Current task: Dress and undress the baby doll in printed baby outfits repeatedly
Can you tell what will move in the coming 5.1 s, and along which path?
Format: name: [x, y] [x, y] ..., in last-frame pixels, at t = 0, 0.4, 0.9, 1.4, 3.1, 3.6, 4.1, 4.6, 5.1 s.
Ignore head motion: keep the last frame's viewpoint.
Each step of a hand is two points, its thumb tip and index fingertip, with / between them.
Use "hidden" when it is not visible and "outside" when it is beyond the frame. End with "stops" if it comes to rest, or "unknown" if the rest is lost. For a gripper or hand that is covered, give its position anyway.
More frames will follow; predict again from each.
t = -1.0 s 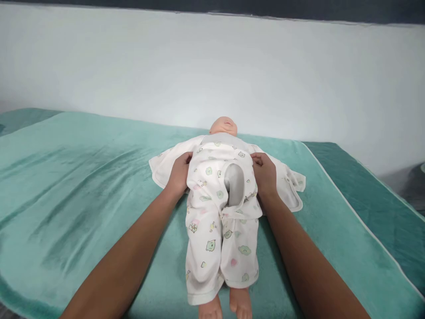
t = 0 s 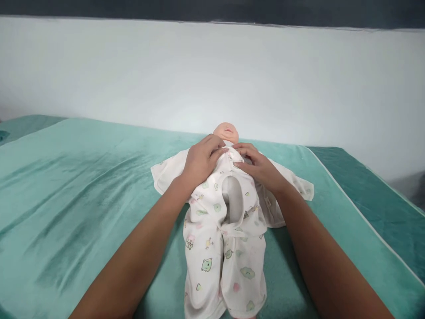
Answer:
baby doll: [225, 181] [225, 181] [225, 181] [225, 181] hidden hidden [229, 185] [226, 205] [226, 205]
printed baby pants: [225, 223] [225, 218] [227, 217] [225, 219] hidden hidden [230, 211] [227, 230] [225, 240]
left hand: [225, 148]/[224, 151] [216, 141]/[212, 145] [211, 144]/[209, 146] unknown
right hand: [234, 162]/[233, 158] [248, 154]/[244, 156] [244, 151]/[245, 156] [241, 158]/[231, 152] unknown

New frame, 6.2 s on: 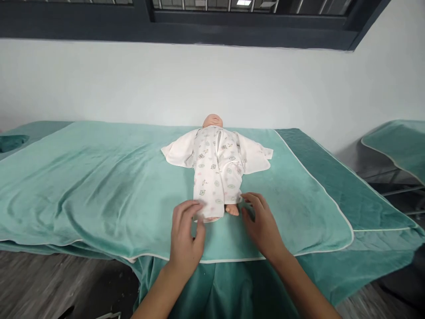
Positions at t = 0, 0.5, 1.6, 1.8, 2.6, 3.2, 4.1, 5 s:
left hand: [201, 216]/[205, 206] [224, 206]/[229, 201] [195, 174]/[199, 166] [204, 163]/[207, 159] [205, 166]/[204, 162] [192, 176]/[192, 181] [172, 161]/[169, 163] [209, 144]/[209, 151]
right hand: [243, 208]/[238, 198] [237, 203]/[240, 206] [239, 179]/[233, 171] [231, 172]/[228, 170] [236, 171]/[234, 175] [242, 183]/[238, 187] [229, 150]/[229, 150] [220, 121]/[226, 126]

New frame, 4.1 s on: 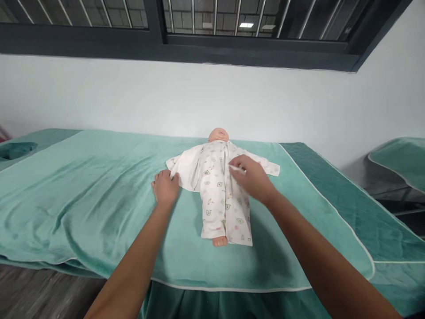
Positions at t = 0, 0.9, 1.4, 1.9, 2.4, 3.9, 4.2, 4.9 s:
left hand: [176, 174]/[174, 176] [215, 159]/[216, 166] [219, 137]/[222, 141] [219, 139]/[220, 142] [214, 140]/[214, 144] [222, 139]/[221, 137] [224, 138]/[222, 138] [221, 142]/[223, 139]
right hand: [236, 167]/[237, 167] [226, 135]/[232, 141] [229, 144]/[233, 147] [225, 138]/[225, 142] [225, 139]/[224, 142] [222, 139]/[222, 140] [222, 143]/[222, 141] [224, 140]/[225, 143]

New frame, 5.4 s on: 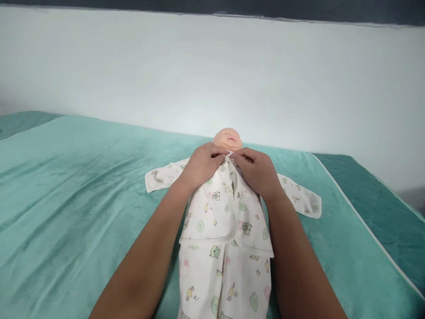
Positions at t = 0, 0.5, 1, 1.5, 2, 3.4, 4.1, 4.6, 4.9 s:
left hand: [226, 156]/[233, 155] [229, 163]/[227, 168] [235, 161]/[230, 166] [232, 165]/[232, 164] [229, 172]/[230, 167] [238, 190]/[232, 187] [238, 196]/[230, 190] [235, 196]/[230, 185] [235, 197]/[229, 186]
right hand: [235, 156]/[232, 163] [233, 177]/[240, 179] [240, 163]/[236, 167] [232, 171]/[233, 169] [228, 190]/[235, 177] [231, 180]/[244, 194] [234, 175]/[242, 191] stops

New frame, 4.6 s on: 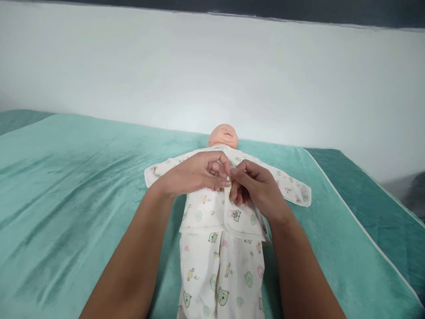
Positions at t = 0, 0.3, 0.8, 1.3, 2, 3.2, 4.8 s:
left hand: [232, 184]/[227, 176] [232, 186]/[227, 176] [228, 188]/[227, 177] [229, 192]/[224, 183] [217, 149]/[225, 147] [217, 156]/[232, 156] [154, 181]/[148, 168]
right hand: [231, 166]/[238, 180] [231, 167]/[238, 181] [228, 175]/[234, 180] [228, 179]/[231, 179] [245, 161]/[244, 160] [232, 157]/[224, 146] [281, 188]/[282, 177]

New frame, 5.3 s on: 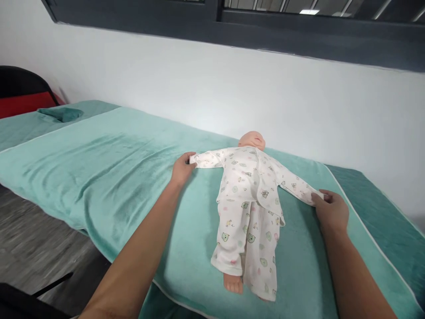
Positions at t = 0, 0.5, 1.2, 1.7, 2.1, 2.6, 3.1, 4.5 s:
left hand: [196, 164]/[196, 153] [193, 158]/[189, 145] [191, 157]/[187, 145] [192, 157]/[187, 146] [190, 157]/[188, 149] stops
right hand: [313, 193]/[318, 190] [319, 190]/[323, 179] [317, 195]/[317, 184] [319, 190]/[323, 185] [318, 190]/[324, 188] [320, 190]/[325, 188] [321, 189]/[326, 186] [328, 183]/[325, 181]

